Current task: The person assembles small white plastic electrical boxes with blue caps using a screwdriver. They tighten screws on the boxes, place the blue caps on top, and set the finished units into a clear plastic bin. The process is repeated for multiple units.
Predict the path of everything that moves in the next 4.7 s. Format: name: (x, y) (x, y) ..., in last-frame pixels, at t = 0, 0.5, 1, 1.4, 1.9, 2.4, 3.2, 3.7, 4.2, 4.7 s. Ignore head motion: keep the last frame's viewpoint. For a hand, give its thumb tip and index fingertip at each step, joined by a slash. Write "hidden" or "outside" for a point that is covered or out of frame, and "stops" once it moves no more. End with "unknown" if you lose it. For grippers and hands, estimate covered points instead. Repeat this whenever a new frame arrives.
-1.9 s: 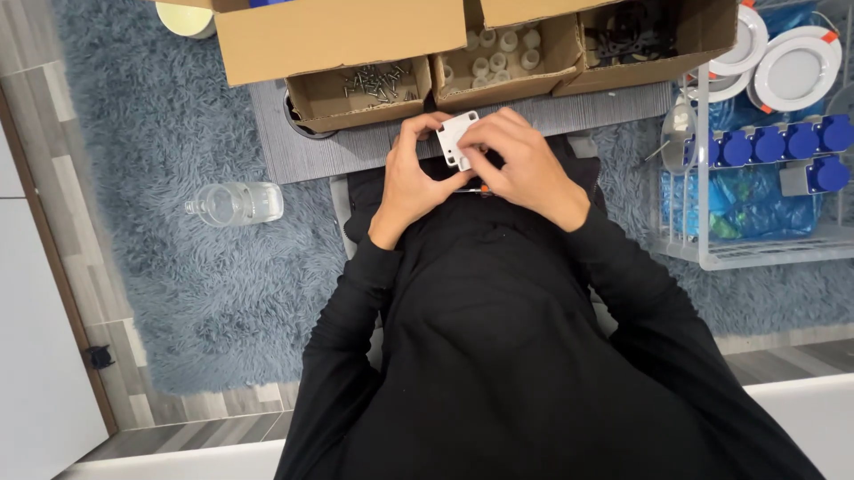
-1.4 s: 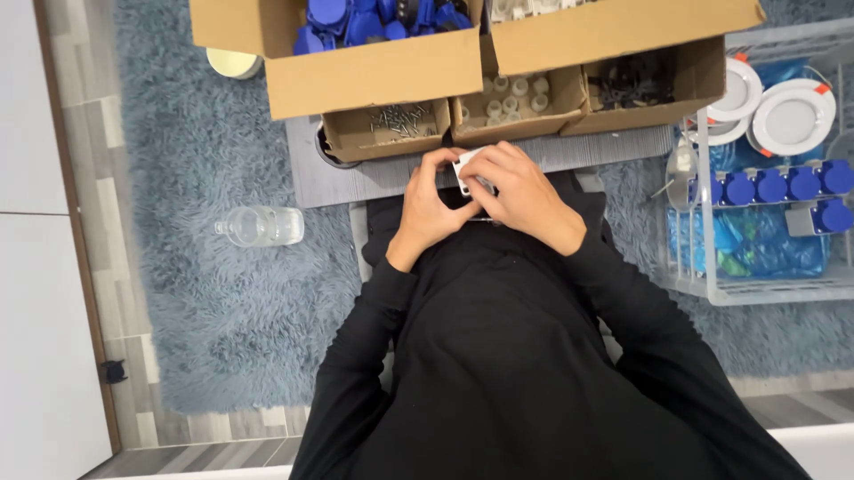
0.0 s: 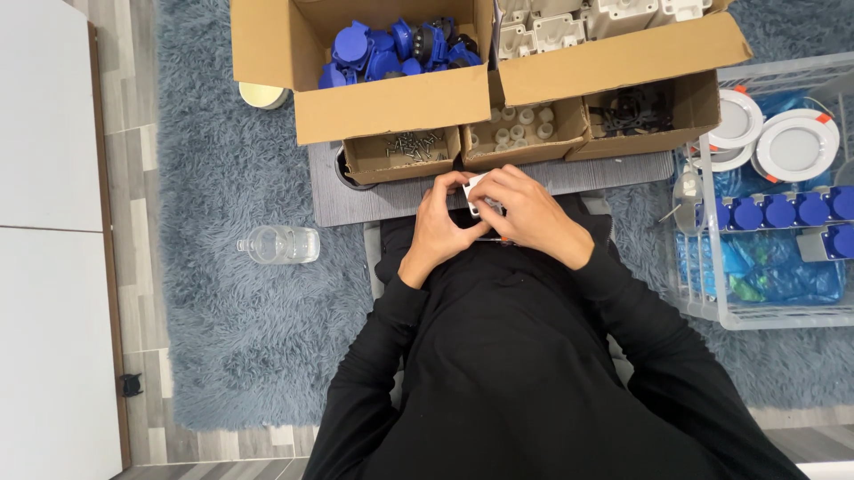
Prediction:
right hand: (478, 202)/(476, 201) (478, 199)/(476, 201) (477, 199)/(477, 202) (480, 197)/(477, 198) (480, 201)/(479, 202) (508, 182)/(503, 179) (496, 179)/(488, 176) stops

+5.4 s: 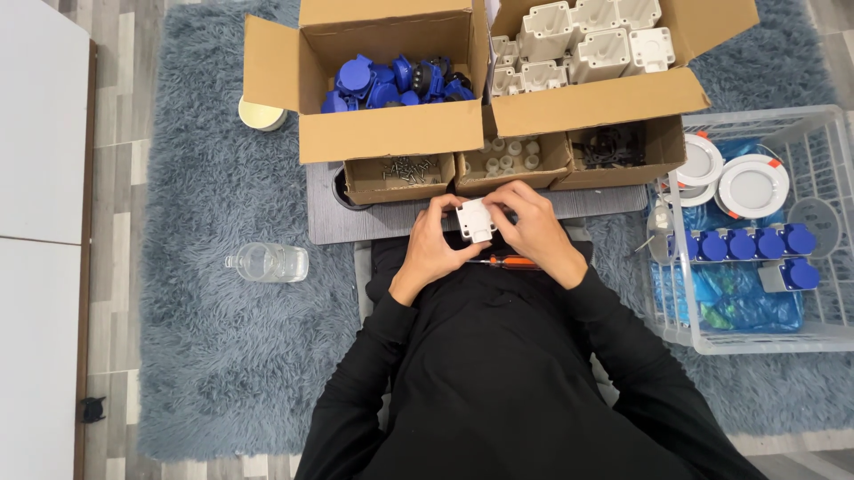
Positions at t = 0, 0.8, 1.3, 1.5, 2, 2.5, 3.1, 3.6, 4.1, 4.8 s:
white plastic electrical box: (475, 220) (472, 221) (475, 221) (474, 220) (475, 221) (476, 221) (476, 221) (468, 227) (464, 228) (474, 245)
left hand: (484, 250)/(457, 206) (484, 249)/(456, 206) (485, 249)/(457, 206) (484, 249)/(457, 206) (484, 251)/(457, 207) (484, 251)/(457, 207) (485, 250)/(458, 206) (484, 251)/(462, 195) (466, 245)/(459, 204) (475, 263)/(475, 216)
right hand: (492, 206)/(485, 204) (490, 208)/(482, 206) (491, 206)/(484, 203) (491, 206)/(484, 205) (493, 206)/(486, 205) (494, 206)/(487, 204) (494, 207)/(488, 206) (503, 208)/(498, 203) (497, 217)/(494, 211) (489, 270)/(489, 220)

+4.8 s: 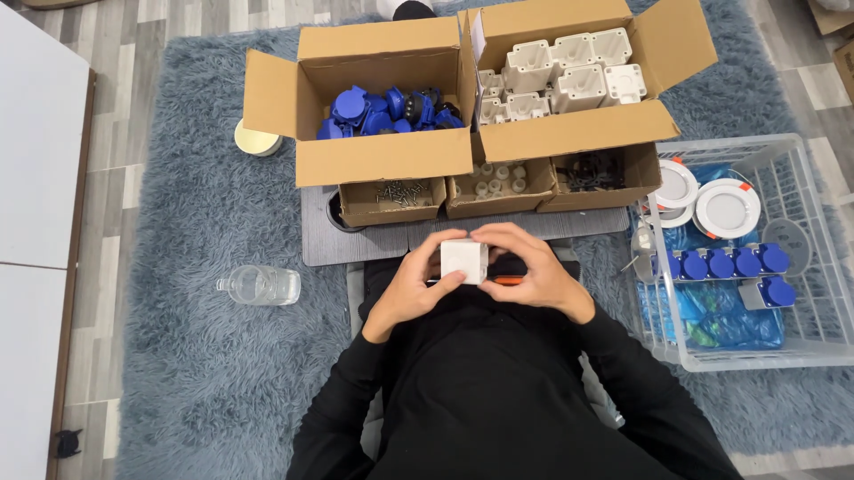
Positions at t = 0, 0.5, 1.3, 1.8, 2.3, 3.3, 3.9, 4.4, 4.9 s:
white plastic electrical box: (463, 261) (472, 258) (477, 256) (473, 256) (473, 257) (477, 109) (487, 105) (501, 114) (501, 114)
left hand: (464, 279)/(463, 234) (469, 281)/(461, 226) (475, 292)/(459, 227) (472, 282)/(463, 228) (477, 285)/(464, 233) (468, 269)/(463, 240) (466, 270)/(461, 247) (466, 268)/(462, 245) (446, 254)/(438, 231)
right hand: (478, 285)/(476, 237) (479, 288)/(476, 235) (482, 282)/(480, 232) (489, 275)/(487, 228) (487, 278)/(480, 234) (517, 122)/(501, 84) (521, 109)/(508, 78) (752, 168)/(771, 137) (827, 178)/(844, 160)

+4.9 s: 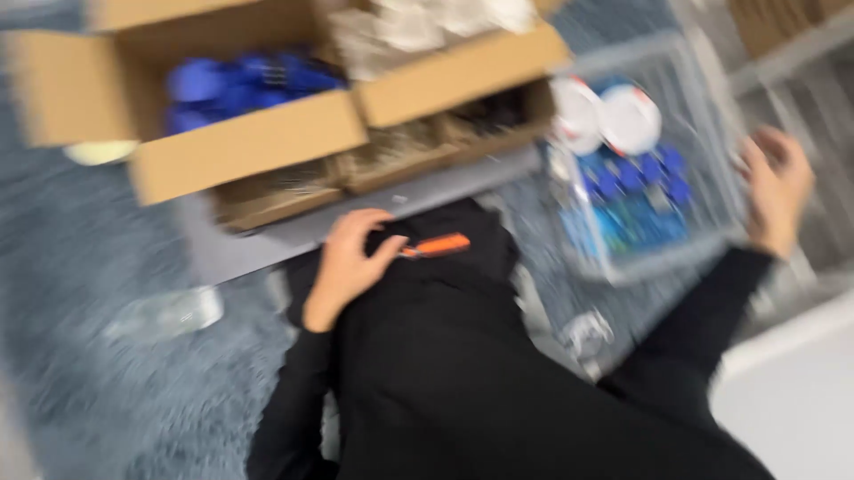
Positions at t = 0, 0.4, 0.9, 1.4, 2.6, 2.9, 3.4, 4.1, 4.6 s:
white box with blue cap: (670, 192) (670, 192) (698, 207) (779, 202) (403, 245) stops
left hand: (399, 242)/(388, 218) (366, 264)/(358, 241) (430, 268)/(429, 249) (428, 269)/(426, 247) (395, 248)/(400, 232) (406, 244)/(389, 240) (397, 244)/(399, 233) stops
right hand: (750, 147)/(763, 130) (641, 81)/(656, 69) (683, 214)/(717, 198) (778, 207)/(778, 205) (404, 263)/(402, 223) stops

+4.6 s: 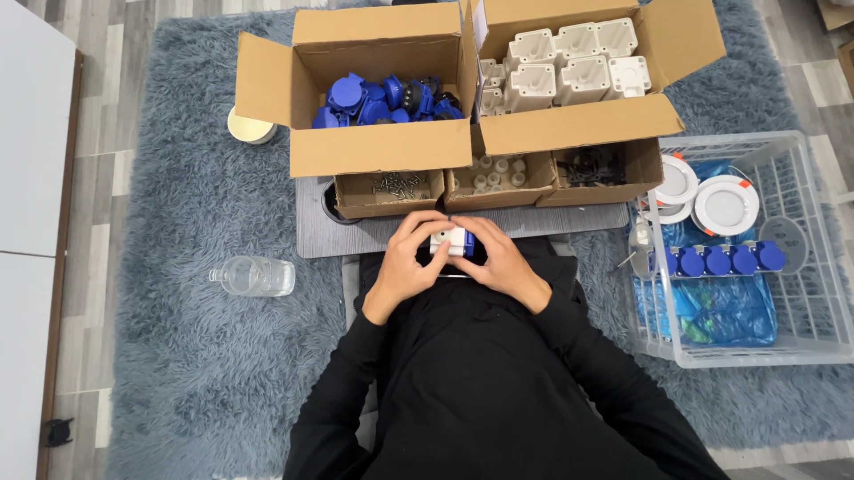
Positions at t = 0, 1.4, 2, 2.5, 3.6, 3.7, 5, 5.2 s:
orange-handled screwdriver: (454, 276) (454, 276) (454, 276) (491, 275) (547, 252) stops
left hand: (449, 243)/(453, 227) (479, 211)/(485, 192) (465, 255)/(466, 233) (467, 251)/(464, 228) (465, 250)/(461, 228) (465, 251)/(461, 227) (457, 254)/(459, 213) (457, 254)/(460, 215)
right hand: (450, 258)/(452, 218) (451, 260)/(456, 226) (461, 262)/(460, 218) (503, 286)/(498, 272) (589, 246)/(577, 239) (586, 248)/(575, 242) (577, 254)/(578, 233) (581, 242)/(572, 233)

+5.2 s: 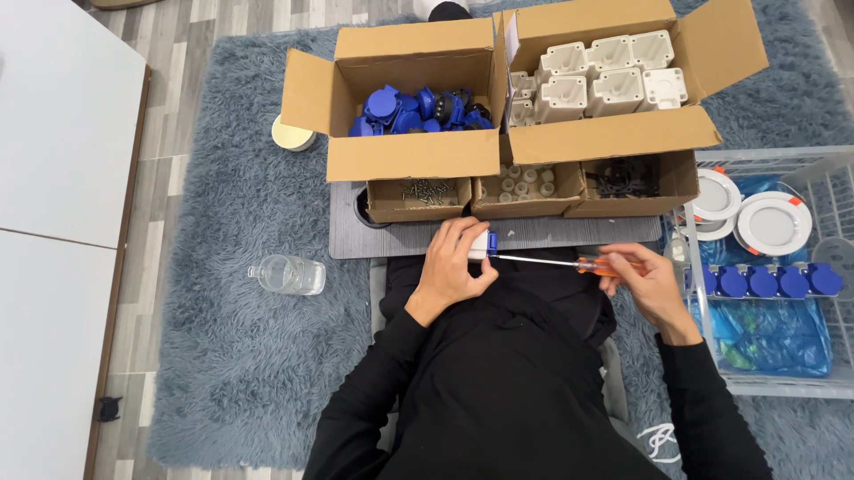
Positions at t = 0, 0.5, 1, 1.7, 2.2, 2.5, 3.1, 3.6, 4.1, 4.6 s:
right hand: (613, 255)/(603, 246) (613, 254)/(605, 244) (610, 268)/(610, 255) (615, 268)/(615, 259) (618, 257)/(612, 247) (611, 265)/(611, 246) (608, 265)/(610, 246) (613, 262)/(612, 252) (622, 250)/(607, 249) (608, 265)/(611, 245)

